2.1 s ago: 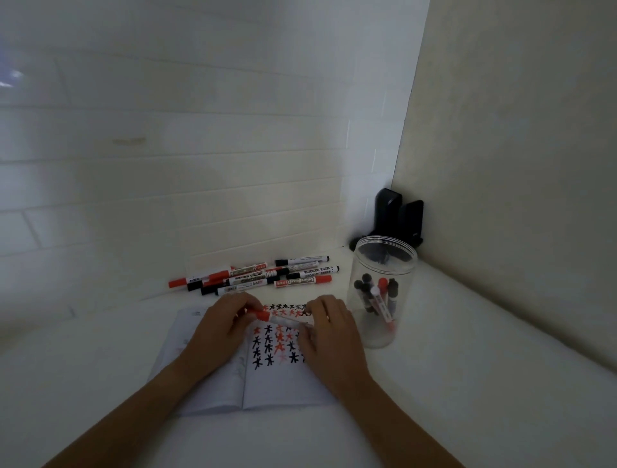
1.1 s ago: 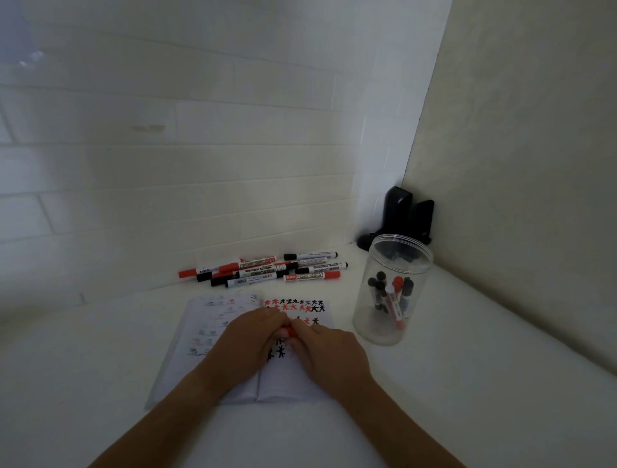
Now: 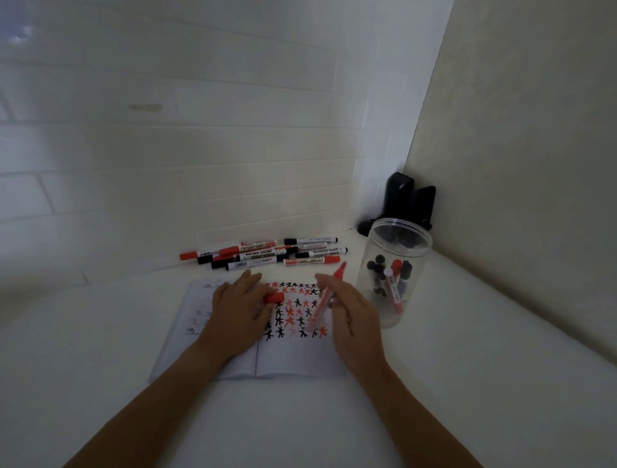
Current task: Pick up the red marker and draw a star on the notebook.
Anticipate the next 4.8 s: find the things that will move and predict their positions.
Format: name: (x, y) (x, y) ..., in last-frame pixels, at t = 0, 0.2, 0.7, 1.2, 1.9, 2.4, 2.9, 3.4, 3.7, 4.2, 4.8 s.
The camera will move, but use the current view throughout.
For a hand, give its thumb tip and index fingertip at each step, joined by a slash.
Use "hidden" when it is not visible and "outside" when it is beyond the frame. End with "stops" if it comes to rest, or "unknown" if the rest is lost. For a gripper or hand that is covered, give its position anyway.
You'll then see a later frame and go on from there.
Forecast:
red marker with white barrel: (326, 297) (338, 297) (326, 310) (294, 355) (325, 300) (317, 308) (317, 306) (316, 307) (320, 307) (317, 309) (327, 300)
open notebook: (258, 330) (258, 330) (260, 327) (263, 320) (265, 316) stops
left hand: (271, 303)/(273, 288) (274, 303)/(275, 285) (272, 308)/(277, 287) (269, 296)/(272, 289) (278, 307)/(278, 292) (280, 312)/(279, 293) (279, 314)/(277, 295) (278, 315)/(277, 294) (278, 315)/(277, 295) (279, 309)/(276, 297) (283, 297)/(286, 291)
right hand: (336, 295)/(321, 276) (334, 300)/(336, 287) (303, 307)/(296, 302) (275, 359)/(270, 337) (296, 299)/(295, 304) (287, 316)/(293, 317) (289, 312)/(296, 316) (288, 314)/(293, 317) (292, 315)/(298, 319) (287, 319)/(295, 321) (304, 296)/(304, 295)

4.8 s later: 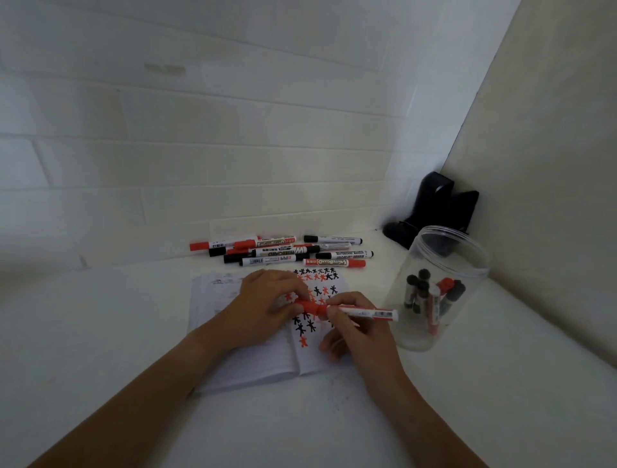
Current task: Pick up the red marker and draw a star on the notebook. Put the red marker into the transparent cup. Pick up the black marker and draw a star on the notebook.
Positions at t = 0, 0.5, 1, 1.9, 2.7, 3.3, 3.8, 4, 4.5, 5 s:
red marker with white barrel: (355, 313) (332, 310) (340, 327) (321, 313) (465, 218) (407, 289) (404, 282) stops
black marker with white barrel: (262, 260) (262, 260) (262, 260) (262, 260) (281, 259) (279, 261) (299, 296) (297, 295) (307, 335) (315, 314)
left hand: (305, 305)/(309, 298) (295, 297)/(302, 295) (317, 317)/(311, 321) (279, 292)/(278, 268) (256, 261)/(254, 255) (255, 256)/(262, 252) (274, 271)/(283, 275) (276, 276)/(281, 280) (292, 298)/(302, 312) (300, 302)/(304, 297)
right hand: (331, 308)/(330, 306) (335, 308)/(327, 298) (313, 326)/(312, 326) (316, 316)/(314, 306) (499, 214)/(511, 194) (415, 231)/(429, 269) (314, 319)/(317, 304) (312, 312)/(310, 289) (308, 309)/(313, 320) (314, 312)/(315, 311)

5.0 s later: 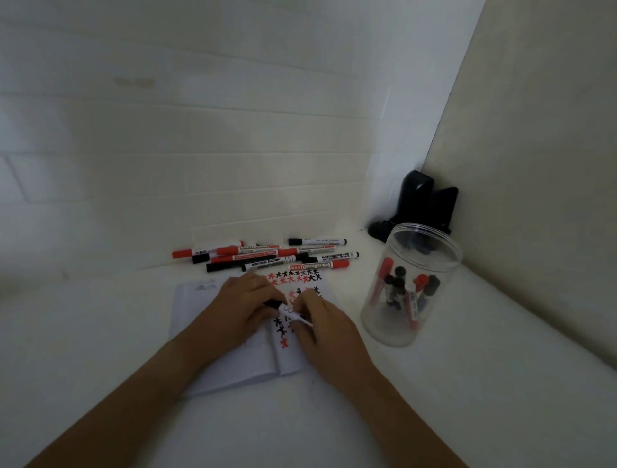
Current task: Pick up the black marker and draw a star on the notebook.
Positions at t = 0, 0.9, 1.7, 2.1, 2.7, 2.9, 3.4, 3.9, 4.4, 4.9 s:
black marker with white barrel: (294, 316) (293, 317) (328, 297) (341, 307) (335, 313) (336, 312) (337, 312) (338, 310) (340, 311) (325, 320)
left hand: (281, 305)/(285, 300) (275, 298)/(275, 306) (278, 319)/(285, 287) (277, 319)/(285, 291) (278, 323)/(285, 293) (278, 324)/(285, 293) (279, 325)/(285, 293) (279, 323)/(286, 293) (271, 300)/(283, 292) (280, 310)/(295, 302)
right hand: (294, 314)/(295, 312) (287, 317)/(295, 309) (311, 304)/(299, 314) (306, 312)/(312, 317) (304, 326)/(309, 330) (308, 324)/(313, 330) (307, 328)/(314, 332) (307, 319)/(315, 327) (306, 319)/(312, 326) (304, 309)/(302, 311)

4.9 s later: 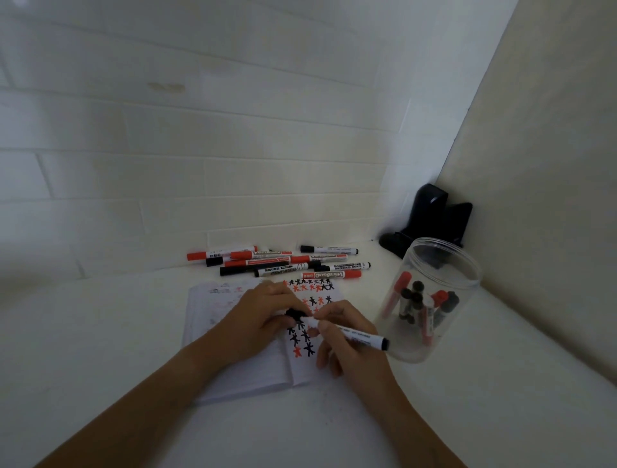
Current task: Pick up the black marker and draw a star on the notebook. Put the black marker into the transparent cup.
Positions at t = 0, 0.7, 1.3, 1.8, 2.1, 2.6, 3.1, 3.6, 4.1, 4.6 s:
black marker with white barrel: (342, 331) (325, 323) (323, 332) (339, 346) (348, 350) (352, 351) (326, 322) (453, 234) (419, 288) (416, 287)
black marker with printed white barrel: (287, 268) (287, 268) (287, 268) (285, 270) (282, 269) (291, 286) (285, 292) (298, 307) stops
left hand: (294, 318)/(310, 311) (284, 303)/(292, 310) (296, 298)/(297, 315) (260, 285)/(263, 272) (262, 269)/(263, 268) (263, 282)/(264, 280) (264, 307)/(264, 301) (266, 316)/(270, 308) stops
right hand: (320, 318)/(318, 320) (322, 326)/(317, 304) (302, 328)/(302, 321) (285, 330)/(310, 348) (296, 337)/(316, 343) (302, 344)/(322, 349) (316, 314)/(313, 304) (483, 210)/(498, 193) (400, 271)/(421, 278) (376, 275)/(369, 269)

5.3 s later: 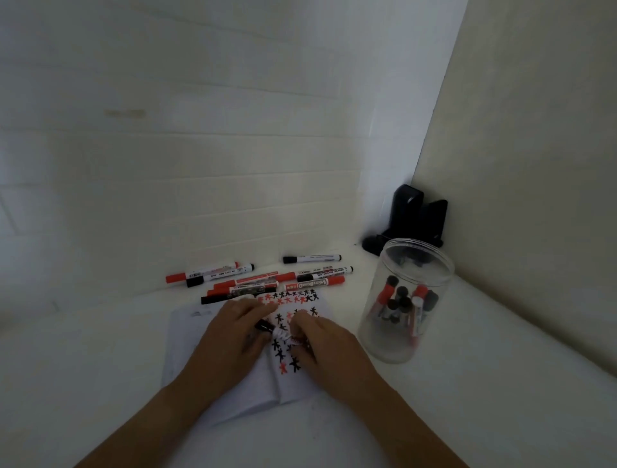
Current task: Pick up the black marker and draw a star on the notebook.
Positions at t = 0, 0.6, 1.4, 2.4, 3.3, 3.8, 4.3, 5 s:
black marker with printed white barrel: (283, 336) (288, 345) (307, 348) (340, 314) (349, 326) (346, 328) (348, 326) (330, 339)
left hand: (266, 333)/(274, 308) (281, 331)/(269, 345) (276, 333)/(272, 342) (270, 339)/(279, 313) (270, 341)/(279, 314) (270, 341)/(279, 314) (270, 340)/(279, 314) (270, 335)/(278, 324)
right hand: (293, 338)/(292, 330) (274, 344)/(277, 340) (274, 347)/(277, 337) (315, 317)/(304, 325) (320, 336)/(323, 349) (315, 336)/(319, 345) (319, 334)/(321, 353) (297, 336)/(303, 333)

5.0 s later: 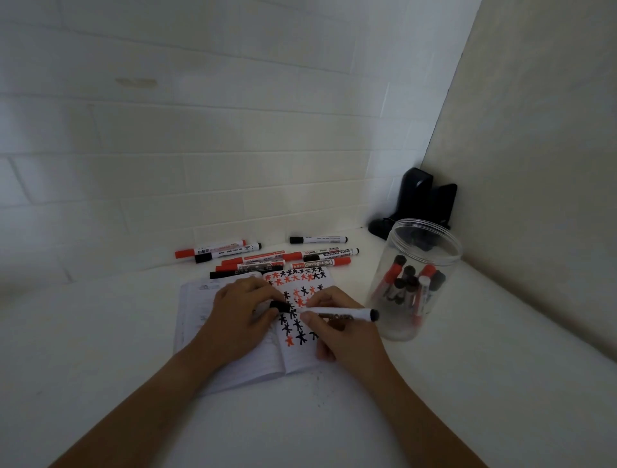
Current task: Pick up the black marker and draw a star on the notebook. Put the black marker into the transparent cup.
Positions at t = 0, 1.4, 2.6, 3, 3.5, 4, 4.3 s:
black marker with printed white barrel: (337, 314) (310, 309) (333, 323) (319, 311) (370, 244) (410, 251) hidden
all-black marker: (246, 271) (246, 271) (238, 272) (249, 264) (270, 301) (272, 302) (276, 295)
left hand: (277, 310)/(285, 300) (278, 300)/(287, 291) (211, 284)/(213, 266) (222, 284)/(228, 271) (246, 301)/(252, 294) (247, 302)/(250, 299) (248, 299)/(258, 290)
right hand: (305, 311)/(310, 308) (302, 315)/(295, 294) (283, 321)/(317, 338) (292, 305)/(301, 305) (359, 229)/(378, 200) (418, 230)/(416, 229) (412, 252)/(410, 235)

